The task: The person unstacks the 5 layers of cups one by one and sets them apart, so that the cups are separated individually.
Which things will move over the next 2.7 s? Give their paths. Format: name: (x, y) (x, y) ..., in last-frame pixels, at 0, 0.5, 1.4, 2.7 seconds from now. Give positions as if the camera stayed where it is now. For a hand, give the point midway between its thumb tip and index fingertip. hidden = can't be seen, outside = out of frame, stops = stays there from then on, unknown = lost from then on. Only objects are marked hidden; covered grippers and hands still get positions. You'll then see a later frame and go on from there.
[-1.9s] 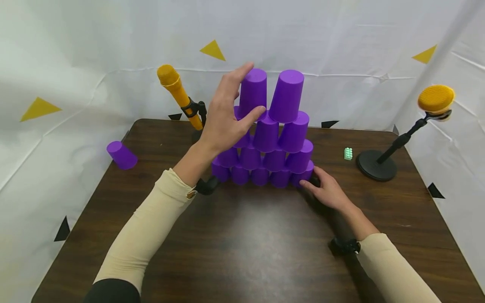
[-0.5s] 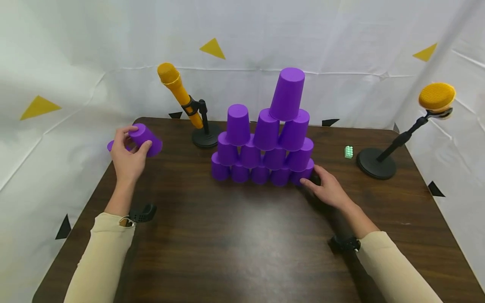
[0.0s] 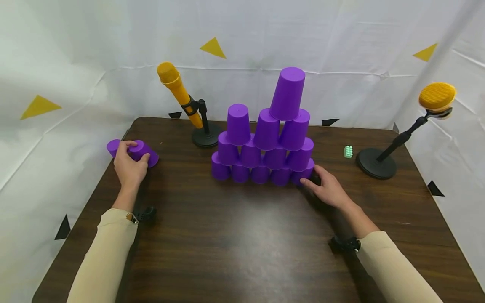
left hand: (149, 149) (148, 148) (146, 130) (293, 90)

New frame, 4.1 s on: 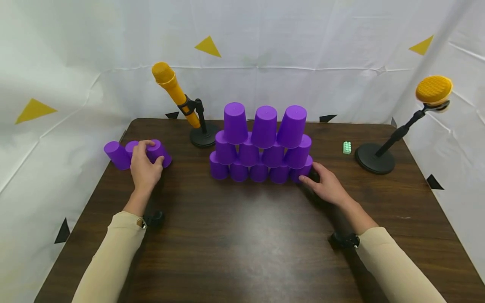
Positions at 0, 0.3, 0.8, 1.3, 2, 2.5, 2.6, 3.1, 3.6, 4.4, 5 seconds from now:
purple plastic cup: (235, 123) (235, 123) (235, 123) (235, 123) (235, 122) (194, 119) (182, 121) (181, 146) (183, 150) stops
left hand: (164, 150) (165, 152) (163, 150) (197, 124) (242, 120) (201, 117) (189, 119) (187, 142) (190, 147) (185, 138) (255, 122)

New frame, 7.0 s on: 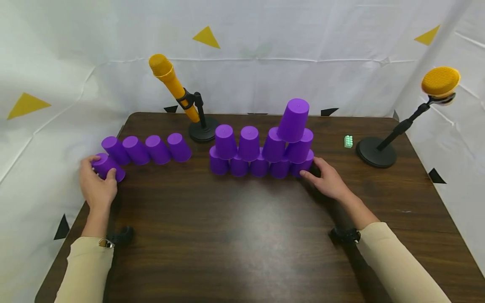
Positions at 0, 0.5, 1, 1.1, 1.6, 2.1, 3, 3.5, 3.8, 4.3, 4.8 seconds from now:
purple plastic cup: (293, 120) (293, 120) (293, 120) (293, 120) (293, 120) (294, 119) (160, 142) (134, 166) (133, 167) (131, 167) (125, 166)
left hand: (113, 162) (114, 162) (116, 138) (144, 129) (272, 121) (299, 118) (164, 140) (140, 162) (139, 163) (135, 162) (173, 145)

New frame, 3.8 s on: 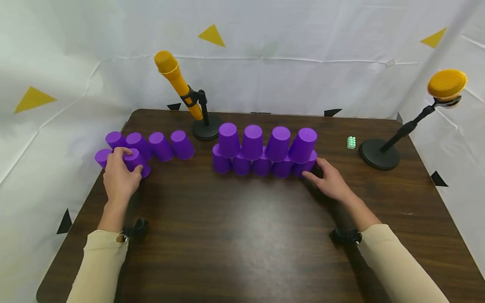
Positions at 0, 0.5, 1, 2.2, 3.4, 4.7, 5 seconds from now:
purple plastic cup: (229, 140) (229, 140) (229, 140) (199, 144) (160, 161) (157, 158) (157, 158)
left hand: (142, 159) (138, 159) (177, 142) (203, 143) (163, 159) (256, 139) (259, 139)

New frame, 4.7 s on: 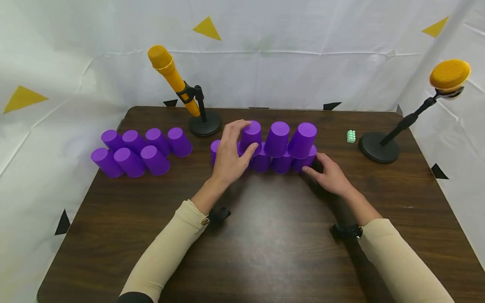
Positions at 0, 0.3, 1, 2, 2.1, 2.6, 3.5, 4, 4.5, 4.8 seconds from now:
purple plastic cup: (251, 138) (251, 138) (193, 141) (179, 157) stops
purple plastic cup: (277, 140) (277, 140) (277, 140) (277, 140) (277, 140) (277, 140) (277, 138) (277, 139) (221, 159) (147, 174)
left hand: (255, 135) (257, 135) (199, 140) (183, 154) (182, 154) (188, 141) (281, 137) (280, 139) (224, 159) (152, 171)

